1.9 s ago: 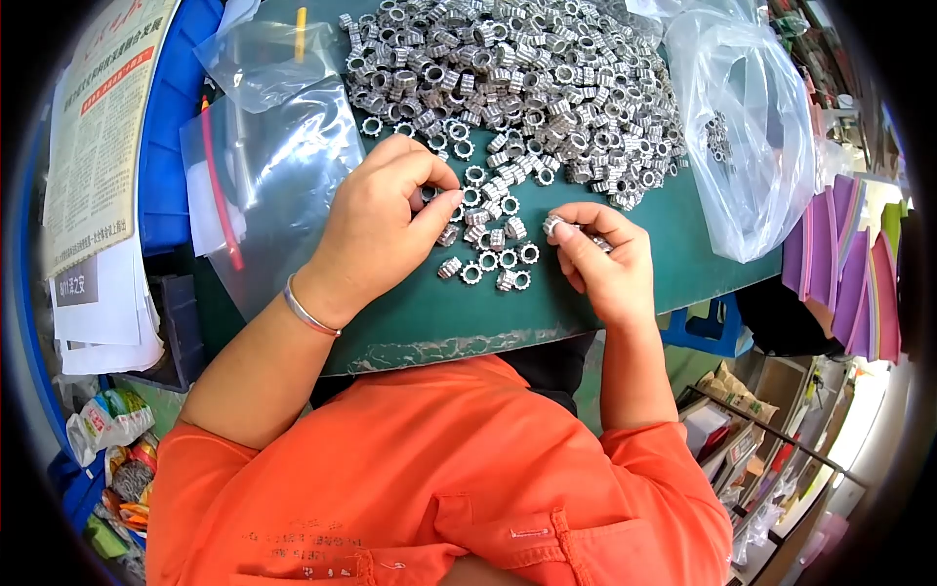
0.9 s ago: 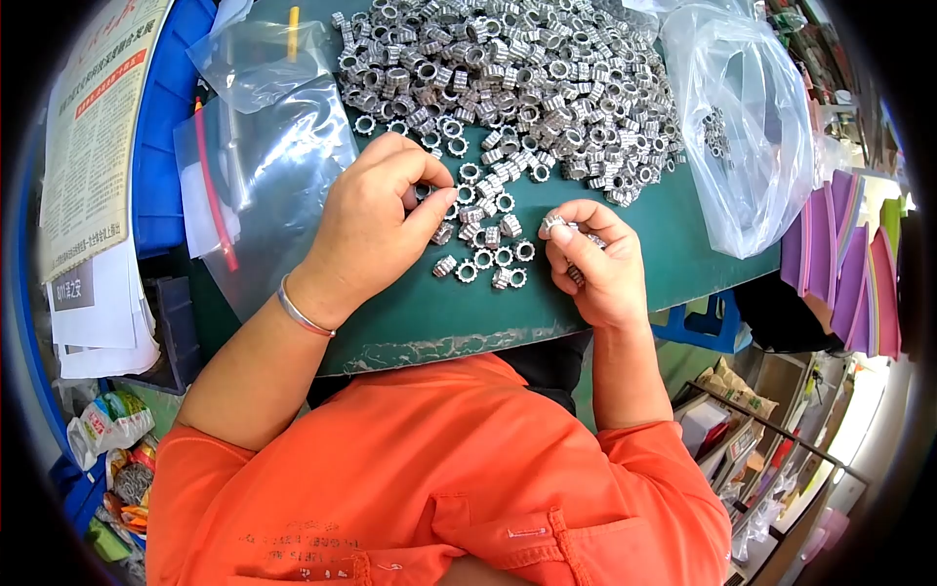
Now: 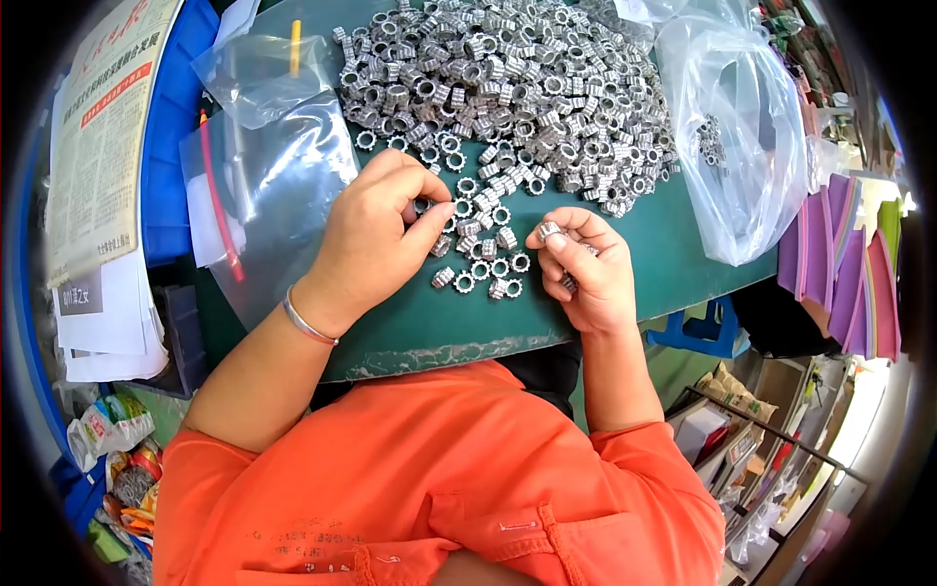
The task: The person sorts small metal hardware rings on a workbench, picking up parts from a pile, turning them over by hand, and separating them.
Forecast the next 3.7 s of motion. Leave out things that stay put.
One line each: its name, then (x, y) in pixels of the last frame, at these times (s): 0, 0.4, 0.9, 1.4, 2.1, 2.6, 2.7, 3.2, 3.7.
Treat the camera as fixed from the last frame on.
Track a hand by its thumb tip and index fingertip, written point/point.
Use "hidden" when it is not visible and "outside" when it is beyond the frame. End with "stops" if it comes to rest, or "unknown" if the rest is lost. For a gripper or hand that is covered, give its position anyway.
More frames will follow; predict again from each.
ribbed metal ring: (549, 231) (518, 244) (493, 234) (496, 239) (502, 243) hidden hidden hidden hidden
small bunch of metal rings: (575, 268) (562, 262) (552, 259) (546, 268) (546, 279) (638, 258) (714, 205) hidden hidden
ribbed metal ring: (520, 262) (520, 262) (520, 262) (520, 262) (520, 262) (520, 262) (520, 262) (521, 261) (550, 253)
left hand: (441, 209)/(440, 202) (492, 268)/(495, 230) (473, 246)/(485, 216) (481, 248)/(483, 221) (485, 251)/(483, 224) (422, 197)/(424, 179) (414, 193)/(417, 175) (434, 200)/(432, 183) (441, 205)/(439, 188)
right hand: (555, 232)/(551, 218) (516, 253)/(525, 237) (503, 253)/(509, 229) (501, 252)/(505, 234) (513, 246)/(497, 238) (667, 188)/(637, 226) (750, 156)/(719, 189) (527, 267)/(540, 247) (550, 271)/(563, 233)

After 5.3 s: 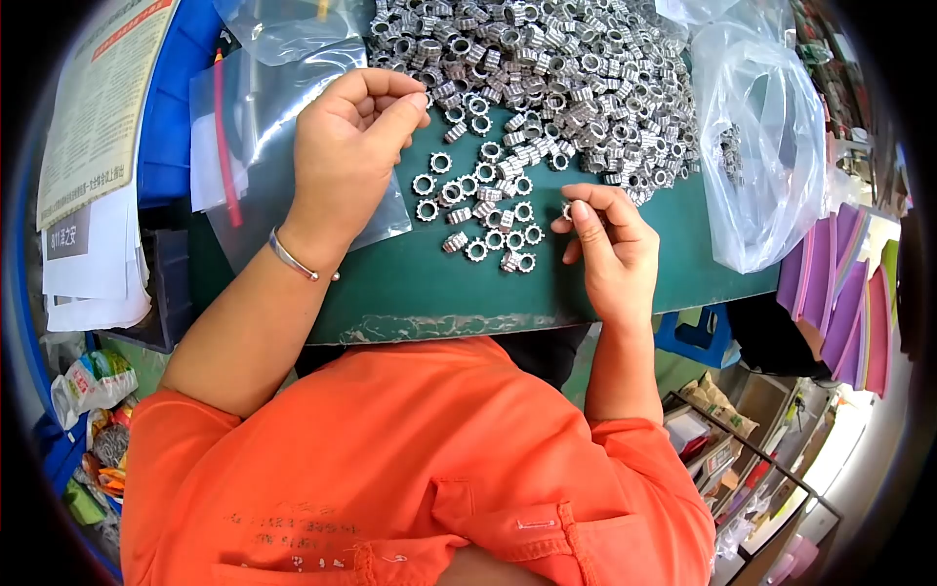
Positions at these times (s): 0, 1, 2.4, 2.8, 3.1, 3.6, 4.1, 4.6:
ribbed metal ring: (570, 211) (570, 217) (586, 254) hidden hidden hidden hidden hidden
ribbed metal ring: (533, 234) (533, 234) (548, 238) (610, 240) hidden hidden hidden hidden
ribbed metal ring: (523, 212) (523, 212) (523, 212) (523, 212) (521, 221) (569, 222) (590, 227) hidden
ribbed metal ring: (507, 220) (507, 220) (507, 220) (507, 220) (507, 220) (507, 220) (507, 220) (530, 227)
right hand: (567, 210)/(564, 195) (580, 219)/(571, 197) (543, 245)/(558, 231) (603, 230)/(604, 204) (530, 226)/(537, 209) (588, 203)/(575, 202) (599, 205)/(585, 208) (537, 229)/(533, 209)

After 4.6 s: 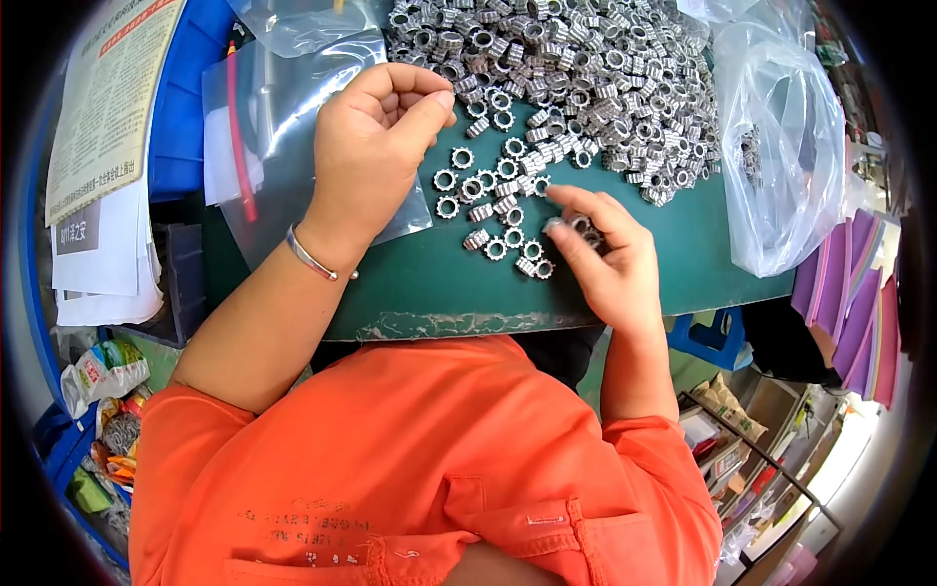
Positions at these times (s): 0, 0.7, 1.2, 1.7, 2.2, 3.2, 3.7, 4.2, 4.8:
ribbed metal ring: (553, 226) (631, 223) hidden hidden hidden hidden hidden hidden hidden
ribbed metal ring: hidden hidden (554, 200) (581, 266) (598, 239) (590, 139) hidden hidden hidden
right hand: (560, 227)/(556, 208) (631, 205)/(614, 210) (554, 211)/(570, 199) (598, 278)/(618, 261) (603, 237)/(599, 217) (625, 119)/(603, 106) unknown

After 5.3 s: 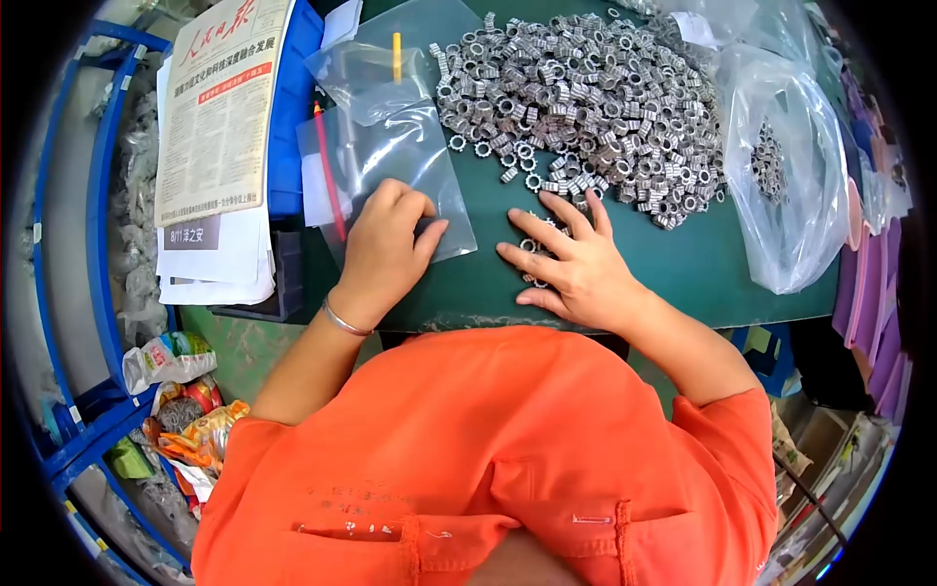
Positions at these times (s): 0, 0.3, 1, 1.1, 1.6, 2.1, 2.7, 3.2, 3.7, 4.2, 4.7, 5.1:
handful of metal rings: (539, 246) (546, 240) (595, 239) (581, 232) (582, 237) (558, 228) (483, 236) (501, 263) (504, 268) (509, 276) (506, 263) (504, 253)
ribbed metal ring: hidden hidden hidden hidden hidden hidden (602, 239) (585, 244) (575, 254) (567, 262) (561, 251) (558, 252)
left hand: (443, 223)/(431, 213) (506, 226)/(509, 213) (528, 216)/(541, 222) (535, 209)/(556, 224) (516, 214)/(538, 234) (516, 205)/(552, 226) (479, 193)/(502, 194) (507, 216)/(523, 222) (521, 252)/(534, 235) (529, 246)/(537, 247) (545, 255)/(545, 253) (542, 256)/(540, 248)
right hand: (526, 289)/(518, 251) (540, 257)/(545, 238) (572, 233)/(579, 222) (573, 224)/(581, 214) (573, 230)/(580, 223) (549, 223)/(559, 209) (632, 230)/(637, 221) (578, 252)/(583, 229) (578, 259)/(583, 244) (566, 269)/(569, 253) (568, 262)/(557, 243) (570, 261)/(560, 242)

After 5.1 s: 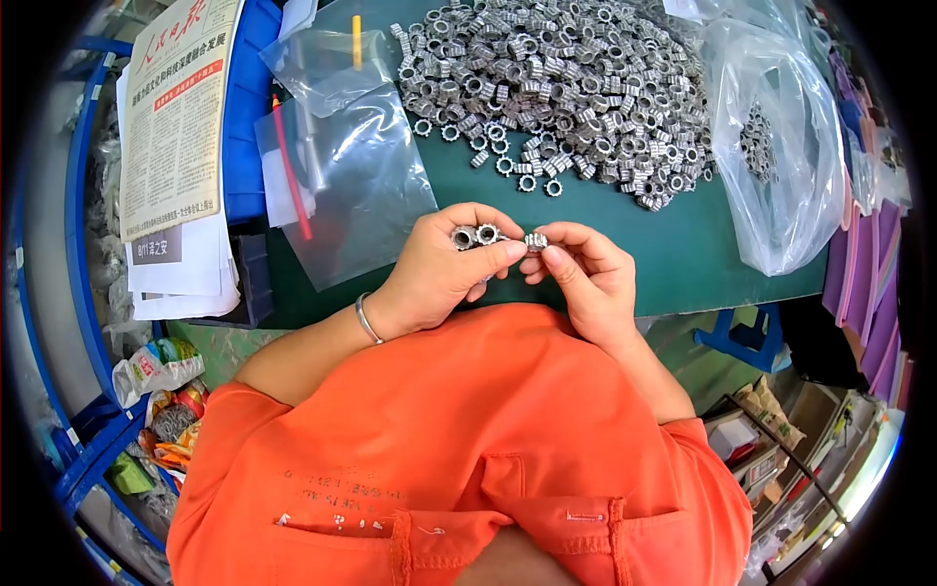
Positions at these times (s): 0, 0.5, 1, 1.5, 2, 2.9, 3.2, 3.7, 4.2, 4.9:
handful of metal rings: (477, 245) (480, 245) (482, 251) (478, 250) (474, 249) (470, 246) (468, 252) (475, 264) (475, 270) (478, 274)
ribbed metal ring: (536, 242) (537, 249) (558, 238) (577, 230) (595, 223) hidden hidden hidden hidden hidden
ribbed metal ring: (553, 188) (553, 188) (553, 188) (553, 188) (563, 212) (536, 222) (532, 239) (525, 245) (526, 247) (549, 259)
left hand: (517, 247)/(515, 238) (518, 251)/(516, 243) (506, 247)/(514, 233) (507, 239)/(507, 232) (506, 240)/(504, 231) stops
right hand: (549, 251)/(538, 231) (544, 256)/(541, 235) (569, 240)/(551, 224) (563, 200)/(576, 184) (573, 226)/(567, 201) (532, 230)/(531, 213) (521, 249)/(524, 231) (520, 256)/(528, 235) (521, 255)/(532, 242) (547, 255)/(554, 247)

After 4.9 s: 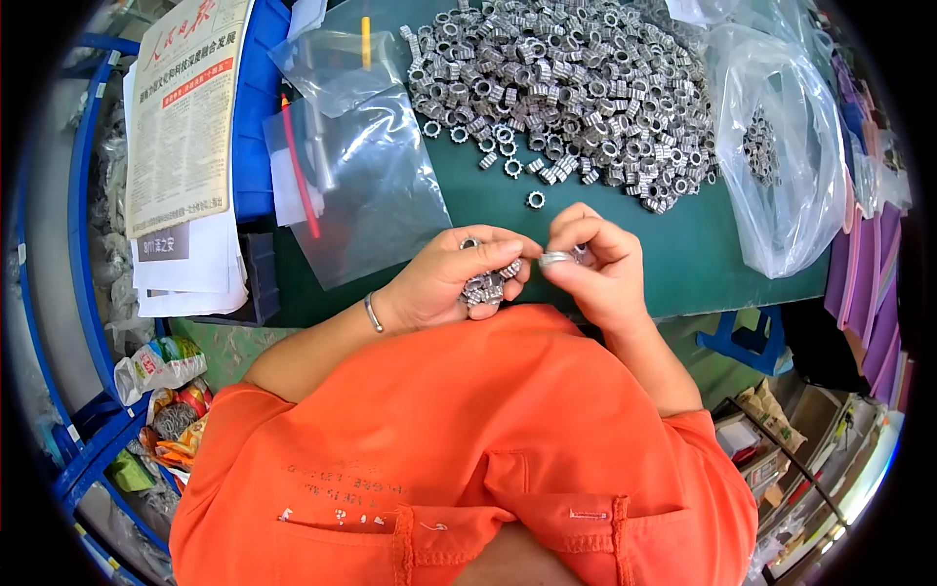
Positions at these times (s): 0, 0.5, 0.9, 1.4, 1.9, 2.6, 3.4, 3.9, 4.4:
handful of metal rings: (486, 274) (470, 264) (476, 259) (476, 257) (470, 242) (460, 243) (459, 234) (451, 237) (447, 236)
ribbed metal ring: (556, 259) (565, 221) (561, 253) hidden hidden hidden hidden hidden hidden
ribbed metal ring: (536, 199) (534, 212) (526, 249) (537, 229) (526, 242) (579, 243) hidden hidden hidden
ribbed metal ring: hidden hidden hidden hidden (546, 175) (546, 175) (519, 224) (575, 204) hidden
ribbed metal ring: hidden hidden hidden hidden hidden hidden (543, 183) (543, 183) (502, 196)
left hand: (510, 235)/(531, 255) (489, 227)/(505, 238) (513, 249)/(518, 249) (512, 249)/(516, 239) (510, 252)/(511, 238) (503, 240)/(499, 233) (499, 235)/(499, 222) (492, 231)/(489, 225) (487, 222)/(485, 217)
right hand: (554, 256)/(561, 248) (531, 224)/(539, 198) (525, 263)/(530, 234) (548, 240)/(542, 217) (535, 255)/(531, 236) (589, 216)/(567, 211) (520, 236)/(518, 221) (568, 207)/(556, 192) (518, 204)/(513, 183)

